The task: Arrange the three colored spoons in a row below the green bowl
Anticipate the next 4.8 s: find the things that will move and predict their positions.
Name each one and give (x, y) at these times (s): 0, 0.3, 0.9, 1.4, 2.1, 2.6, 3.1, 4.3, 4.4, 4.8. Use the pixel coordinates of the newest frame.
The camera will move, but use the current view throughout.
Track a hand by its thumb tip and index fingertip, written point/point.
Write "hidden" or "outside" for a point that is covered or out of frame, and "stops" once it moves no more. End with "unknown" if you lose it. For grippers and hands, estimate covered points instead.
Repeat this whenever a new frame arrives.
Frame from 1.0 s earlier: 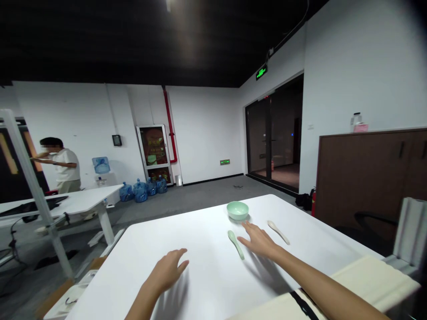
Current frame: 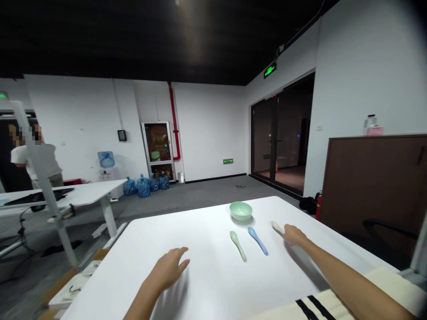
beige spoon: (280, 230) (254, 208) (241, 214) (244, 215) (244, 215) (242, 215) (240, 215) (227, 244) stops
green spoon: (238, 245) (238, 245) (238, 245) (238, 245) (238, 245) (238, 245) (238, 245) (238, 245) (238, 245) (233, 238)
right hand: (284, 236)/(284, 234) (258, 213)/(260, 214) (242, 214)/(246, 212) (248, 212)/(252, 213) (255, 232)/(257, 226) (244, 211)/(248, 212) (242, 214)/(244, 212) (234, 253)/(232, 250) (234, 254)/(231, 249) (232, 246)/(234, 245)

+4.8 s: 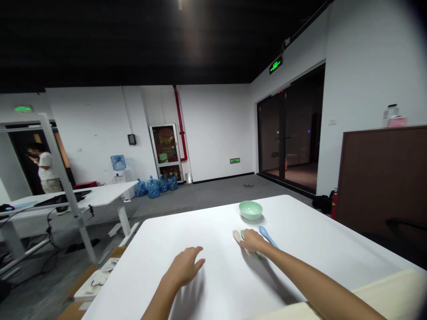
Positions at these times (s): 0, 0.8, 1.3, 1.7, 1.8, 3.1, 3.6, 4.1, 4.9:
beige spoon: (240, 241) (240, 241) (240, 241) (240, 241) (240, 241) (240, 241) (239, 241) (241, 221) hidden
green spoon: (245, 236) (271, 225) (287, 229) (286, 230) (286, 231) (290, 235) stops
right hand: (244, 245)/(245, 243) (272, 228)/(273, 226) (289, 236)/(290, 233) (290, 232)/(290, 232) (286, 227)/(288, 229) (256, 231)/(258, 229) (241, 249)/(244, 244) (244, 228)/(247, 229) unknown

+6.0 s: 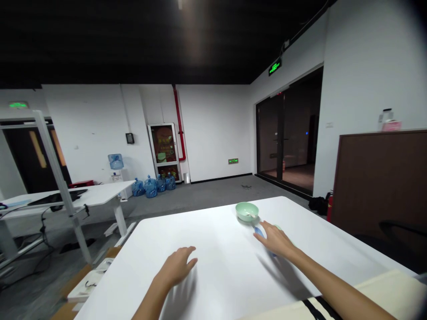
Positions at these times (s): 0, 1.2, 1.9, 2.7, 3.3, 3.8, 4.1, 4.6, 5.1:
beige spoon: (252, 216) hidden (251, 212) (255, 237) stops
blue spoon: (260, 235) (260, 235) (260, 235) (260, 235) (262, 236) (257, 231) (238, 238) (236, 242) (237, 244)

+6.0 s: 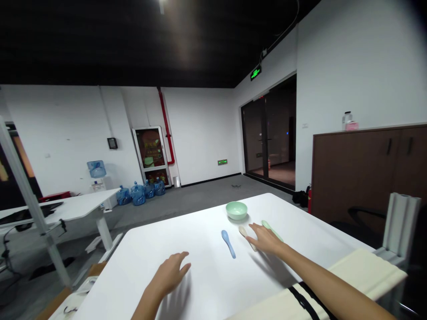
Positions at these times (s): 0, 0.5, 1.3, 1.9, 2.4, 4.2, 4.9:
beige spoon: (247, 236) (247, 236) (240, 213) (236, 212) (239, 212) hidden (257, 204)
right hand: (248, 237)/(249, 226) (246, 231)/(251, 230) (246, 220)/(249, 222) (238, 213)/(242, 209) (243, 208)/(246, 210) (237, 214)/(240, 210) (260, 210)/(264, 214)

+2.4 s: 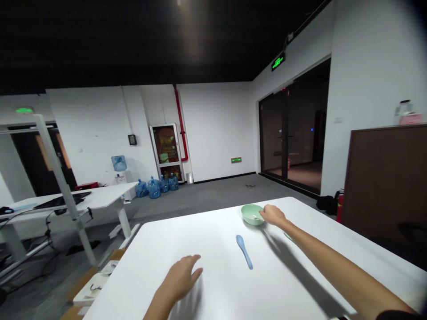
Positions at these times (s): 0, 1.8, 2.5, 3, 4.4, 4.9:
beige spoon: (258, 218) hidden (283, 213) (290, 236) (291, 240) (291, 240)
green spoon: (288, 236) (288, 236) (288, 236) (288, 236) (299, 236) (272, 244)
right hand: (261, 212)/(265, 215) (254, 218)/(258, 214) (283, 217)/(287, 222) (290, 239)/(291, 240) (297, 240)/(298, 237) (273, 247)/(271, 240)

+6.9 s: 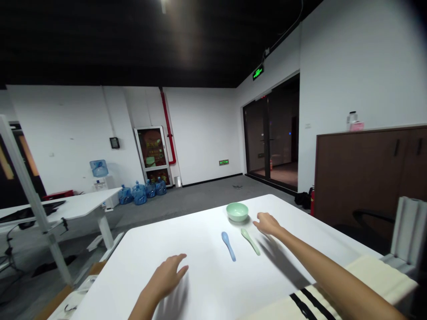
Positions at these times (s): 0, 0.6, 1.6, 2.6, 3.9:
beige spoon: (263, 228) (263, 228) hidden (242, 215) (239, 215)
right hand: (255, 222)/(258, 220) (268, 234)/(268, 231) unknown

